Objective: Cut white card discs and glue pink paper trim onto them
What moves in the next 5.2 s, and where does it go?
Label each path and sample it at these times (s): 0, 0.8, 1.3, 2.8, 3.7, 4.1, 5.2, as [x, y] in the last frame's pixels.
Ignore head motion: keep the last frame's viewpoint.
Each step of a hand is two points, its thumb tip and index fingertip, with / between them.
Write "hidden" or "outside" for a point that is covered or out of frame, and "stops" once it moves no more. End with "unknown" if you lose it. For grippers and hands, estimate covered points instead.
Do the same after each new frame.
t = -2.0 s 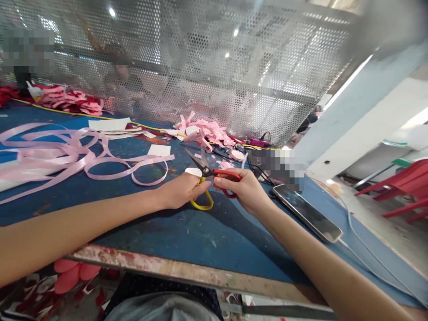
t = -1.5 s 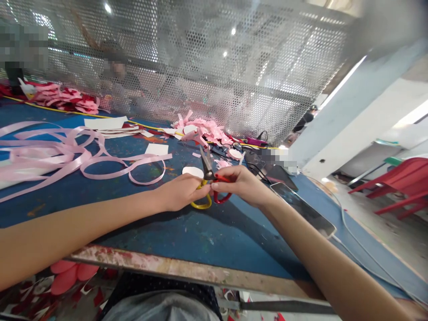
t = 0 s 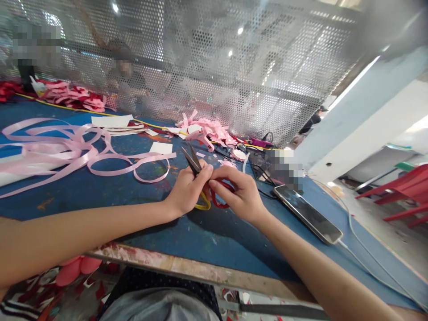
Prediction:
scissors with red and yellow handles: [203, 180] [207, 181] [207, 182] [203, 180] [201, 180] [201, 184] [194, 182]
left hand: [212, 166]/[207, 181] [213, 176]/[210, 171] [215, 176]/[210, 171] [209, 171]/[199, 163] [211, 160]/[202, 160] [212, 176]/[210, 160] [175, 118]/[172, 148]
right hand: [211, 182]/[208, 182] [220, 187]/[216, 191] [224, 190]/[223, 196] [224, 189]/[224, 199] [207, 192]/[205, 193] [208, 194]/[204, 194] [200, 190]/[198, 191]

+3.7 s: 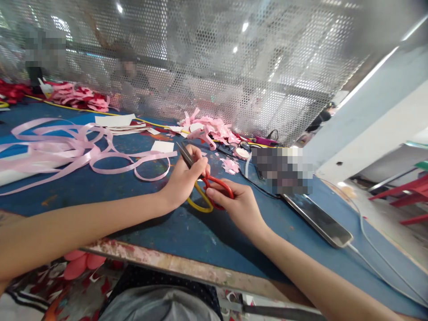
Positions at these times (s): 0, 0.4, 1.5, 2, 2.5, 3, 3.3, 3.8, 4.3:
scissors with red and yellow handles: [200, 178] [199, 182] [192, 180] [190, 183] [187, 185] [186, 189] [184, 189] [225, 161] [220, 164]
left hand: [210, 158]/[201, 158] [211, 174]/[208, 157] [173, 115]/[170, 145] [177, 133]/[175, 153] [175, 131]/[167, 158] [176, 137]/[169, 159] [175, 139]/[169, 158] [193, 147]/[206, 164] [204, 156]/[187, 178]
right hand: [206, 191]/[204, 192] [206, 192]/[203, 192] [199, 188]/[197, 189] [197, 190]/[195, 191] [194, 192]/[194, 191] [197, 189]/[199, 197] [199, 186]/[201, 198] [241, 161]/[239, 179] [240, 160]/[244, 183]

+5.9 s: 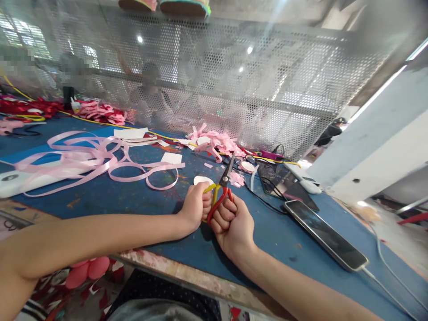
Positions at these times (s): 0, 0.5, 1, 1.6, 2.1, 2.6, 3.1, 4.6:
scissors with red and yellow handles: [221, 189] [219, 181] [214, 176] [220, 175] [224, 173] [224, 175] [221, 177] [221, 178]
left hand: [209, 183]/[200, 199] [210, 174]/[204, 192] [223, 191]/[208, 183] [221, 177]/[217, 179] [223, 193]/[226, 185] [232, 200]/[232, 187] [227, 201]/[218, 194] [229, 205]/[225, 200]
right hand: [229, 192]/[235, 214] [232, 180]/[230, 191] [231, 177]/[232, 174] [230, 179]/[226, 179] [235, 176]/[235, 181] [236, 173]/[237, 181] [235, 175]/[236, 183] [233, 176]/[232, 183]

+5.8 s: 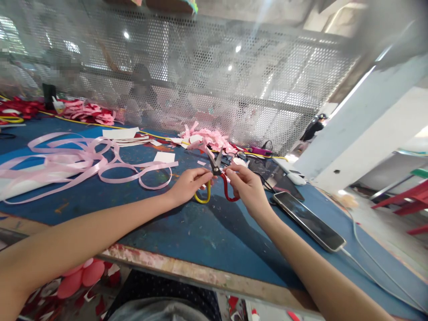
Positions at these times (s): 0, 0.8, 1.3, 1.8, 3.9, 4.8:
scissors with red and yellow handles: [217, 177] [211, 177] [206, 179] [209, 182] [236, 182] [230, 194]
white card disc: [202, 185] [202, 185] hidden hidden [198, 181] [208, 168]
left hand: [214, 174]/[216, 180] [216, 166]/[214, 171] [215, 168]/[212, 175] [217, 172]/[210, 184] [199, 184]/[193, 174] [214, 170]/[208, 161]
right hand: [227, 170]/[224, 172] [218, 177]/[215, 178] [214, 182]/[212, 184] [214, 184]/[213, 191] [225, 177]/[234, 181] [217, 187]/[226, 195]

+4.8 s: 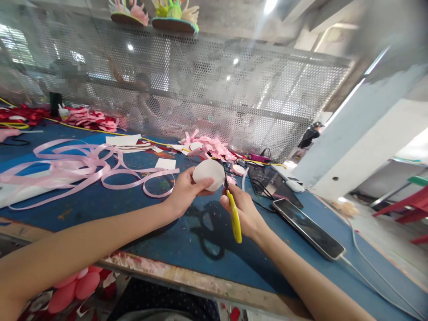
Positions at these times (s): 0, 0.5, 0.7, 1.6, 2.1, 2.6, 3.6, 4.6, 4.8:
white card disc: [209, 176] [209, 174] [209, 175] [207, 172] [206, 182] [206, 182] [208, 185] [207, 192] [206, 190]
left hand: [215, 177]/[209, 168] [217, 178]/[211, 169] [217, 178]/[212, 170] [214, 175]/[211, 169] [219, 183]/[215, 183] [219, 186]/[215, 187] [220, 188]/[216, 190] [216, 199]/[214, 200] [215, 198]/[213, 197]
right hand: [218, 194]/[227, 202] [219, 195]/[233, 206] [220, 193]/[232, 208] [220, 193]/[230, 211] [220, 197]/[220, 213] [213, 200]/[224, 209] [215, 200]/[231, 217] [215, 204]/[232, 217] [216, 200]/[235, 218]

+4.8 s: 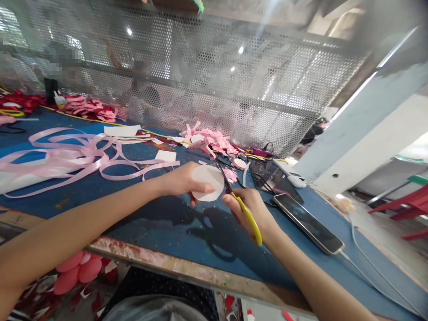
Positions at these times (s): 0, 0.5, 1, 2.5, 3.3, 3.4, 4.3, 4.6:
left hand: [217, 190]/[215, 190] [223, 181]/[222, 178] [222, 183]/[220, 184] [220, 176]/[218, 173] [221, 179]/[213, 174] [220, 178]/[213, 175] [220, 181]/[214, 178] [221, 185]/[215, 183]
right hand: [218, 193]/[236, 212] [219, 193]/[229, 204] [219, 196]/[241, 204] [222, 188]/[236, 197] [218, 193]/[234, 198] [217, 193]/[234, 198] [217, 195]/[235, 206] [215, 198]/[234, 204]

